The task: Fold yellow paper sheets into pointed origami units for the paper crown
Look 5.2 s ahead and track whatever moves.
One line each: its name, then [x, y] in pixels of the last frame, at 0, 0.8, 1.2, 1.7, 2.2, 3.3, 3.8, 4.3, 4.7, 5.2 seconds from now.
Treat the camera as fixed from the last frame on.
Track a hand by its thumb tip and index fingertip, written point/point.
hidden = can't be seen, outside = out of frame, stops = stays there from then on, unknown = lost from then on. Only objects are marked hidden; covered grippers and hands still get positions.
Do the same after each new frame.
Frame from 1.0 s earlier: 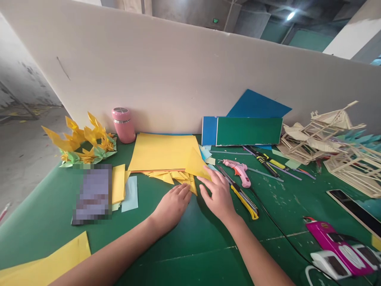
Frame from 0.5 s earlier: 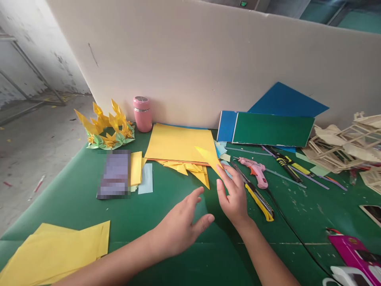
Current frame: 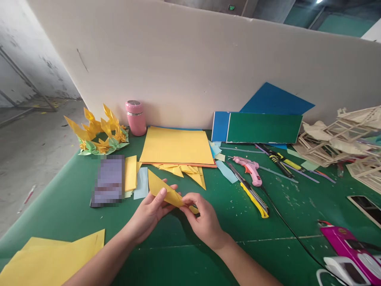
creased yellow paper square: [165, 190] [172, 197] [177, 205] [176, 199] [176, 201] [180, 205] [189, 198] [188, 203] stops
left hand: [165, 185]/[167, 178] [166, 190]/[173, 178] [171, 197]/[173, 184] [170, 192]/[171, 185] [171, 193]/[172, 185] [174, 199]/[173, 197] [187, 207]/[180, 203] [182, 201]/[180, 205] [182, 201]/[180, 206] [179, 201]/[174, 197]
right hand: [184, 205]/[181, 203] [181, 213]/[200, 216] [197, 189]/[199, 200] [203, 187]/[204, 178] [206, 203]/[179, 204] [198, 198]/[202, 208] [189, 201]/[185, 197] [189, 202]/[186, 198] [188, 200]/[185, 197] [191, 194]/[187, 193]

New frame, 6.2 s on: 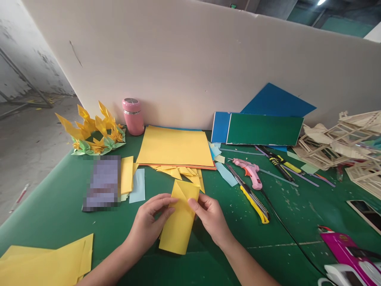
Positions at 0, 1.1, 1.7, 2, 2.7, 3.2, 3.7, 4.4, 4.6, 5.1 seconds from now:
left hand: [173, 208]/[177, 203] [171, 209]/[177, 196] [164, 206]/[171, 195] [163, 206]/[169, 194] [163, 206]/[171, 198] [174, 219]/[173, 201] [174, 219]/[173, 200] [168, 211]/[173, 201] stops
right hand: [187, 200]/[183, 202] [186, 197]/[188, 202] [179, 212]/[171, 201] [178, 212]/[170, 201] [178, 213]/[170, 201] [181, 218]/[178, 214] [182, 202]/[190, 206] [185, 193]/[192, 198] [185, 213]/[195, 218] [179, 234]/[184, 229]

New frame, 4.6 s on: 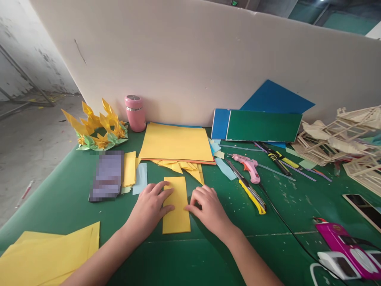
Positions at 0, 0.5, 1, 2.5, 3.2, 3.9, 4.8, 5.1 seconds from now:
left hand: [170, 202]/[173, 192] [170, 202]/[172, 193] [169, 199]/[169, 187] [170, 205]/[159, 194] [170, 204]/[172, 188] [172, 203]/[170, 190] stops
right hand: [185, 205]/[194, 208] [179, 223]/[184, 218] [177, 209]/[171, 190] [187, 202]/[184, 189] [184, 206]/[185, 187] [185, 208]/[187, 188] [183, 197]/[175, 184] [188, 195]/[179, 187]

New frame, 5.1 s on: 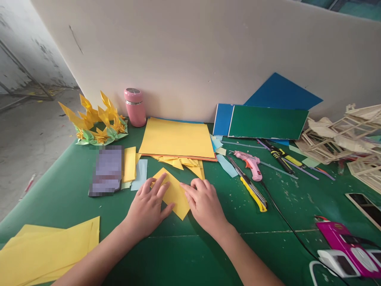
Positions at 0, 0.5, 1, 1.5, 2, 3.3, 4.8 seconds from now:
creased yellow paper square: [173, 194] [172, 193] [172, 194] [171, 194] [173, 193] [168, 202] [172, 203]
left hand: [173, 201]/[169, 185] [172, 201]/[169, 186] [172, 201]/[168, 185] [170, 197]/[167, 187] [167, 194]/[165, 182] [170, 187]/[172, 191] [173, 187]/[169, 191]
right hand: [188, 191]/[179, 184] [194, 197]/[186, 195] [183, 189]/[171, 177] [180, 184]/[169, 173] [185, 199]/[184, 185] [180, 196]/[185, 205] [178, 192]/[182, 200]

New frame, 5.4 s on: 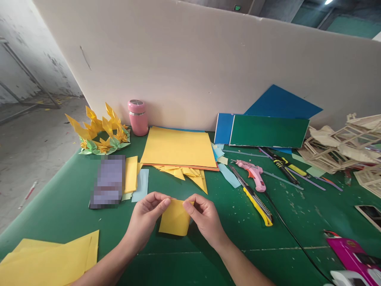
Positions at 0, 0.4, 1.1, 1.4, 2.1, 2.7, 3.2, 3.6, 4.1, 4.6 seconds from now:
creased yellow paper square: [175, 217] [173, 214] [176, 214] [176, 213] [166, 214] [167, 209] [176, 197] [181, 205] [186, 226] [186, 217]
left hand: [174, 198]/[169, 204] [170, 196]/[164, 201] [172, 199]/[170, 194] [172, 200]/[172, 194] [167, 195]/[159, 202] [165, 189]/[162, 188] [172, 198]/[166, 188] [177, 206]/[178, 195] [173, 215]/[180, 193] [153, 200]/[166, 209]
right hand: [183, 202]/[186, 212] [185, 199]/[184, 209] [187, 198]/[183, 205] [187, 200]/[186, 209] [180, 209]/[181, 219] [178, 214]/[173, 199] [194, 194]/[189, 205] [193, 193]/[194, 205] [189, 206]/[198, 214] [197, 193]/[206, 203]

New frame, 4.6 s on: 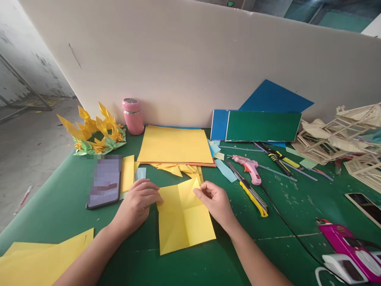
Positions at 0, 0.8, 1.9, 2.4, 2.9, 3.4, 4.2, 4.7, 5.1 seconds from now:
creased yellow paper square: [183, 213] [181, 214] [179, 220] stops
left hand: [150, 198]/[164, 206] [180, 241]/[186, 213] [182, 219]/[180, 194] [182, 220]/[181, 194] [181, 219]/[181, 193] [181, 219]/[181, 196] unknown
right hand: [194, 189]/[203, 198] [196, 190]/[192, 186] [185, 204]/[179, 208] [183, 208]/[177, 209] [184, 209]/[178, 211] [183, 209]/[176, 211] [182, 208]/[177, 212] [180, 197]/[172, 189] [199, 198]/[203, 213]

